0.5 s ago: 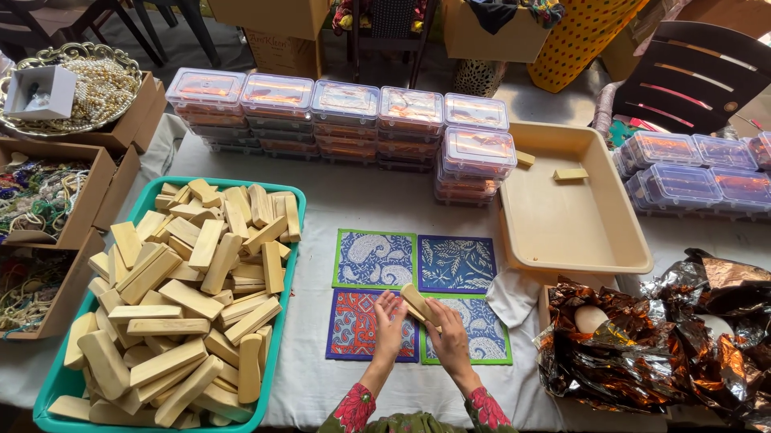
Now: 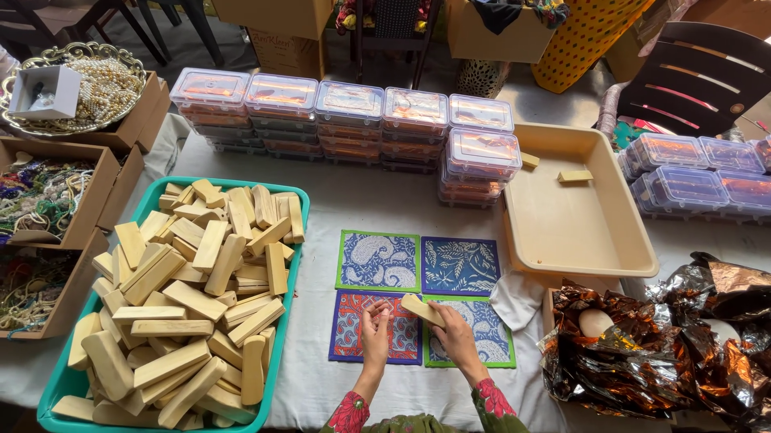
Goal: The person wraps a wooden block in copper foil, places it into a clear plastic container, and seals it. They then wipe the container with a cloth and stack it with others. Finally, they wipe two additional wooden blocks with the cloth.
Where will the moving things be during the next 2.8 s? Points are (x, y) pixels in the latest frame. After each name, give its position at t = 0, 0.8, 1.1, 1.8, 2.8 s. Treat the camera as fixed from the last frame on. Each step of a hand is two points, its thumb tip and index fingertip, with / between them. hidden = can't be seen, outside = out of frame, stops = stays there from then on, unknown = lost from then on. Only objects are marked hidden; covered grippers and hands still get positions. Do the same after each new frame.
left hand: (384, 309)/(383, 302) (415, 333)/(421, 297) (414, 327)/(416, 295) (414, 328)/(403, 296) (412, 325)/(408, 300)
right hand: (431, 327)/(430, 301) (424, 338)/(430, 308) (433, 322)/(431, 306) (433, 309)/(431, 288) (482, 296)/(493, 280)

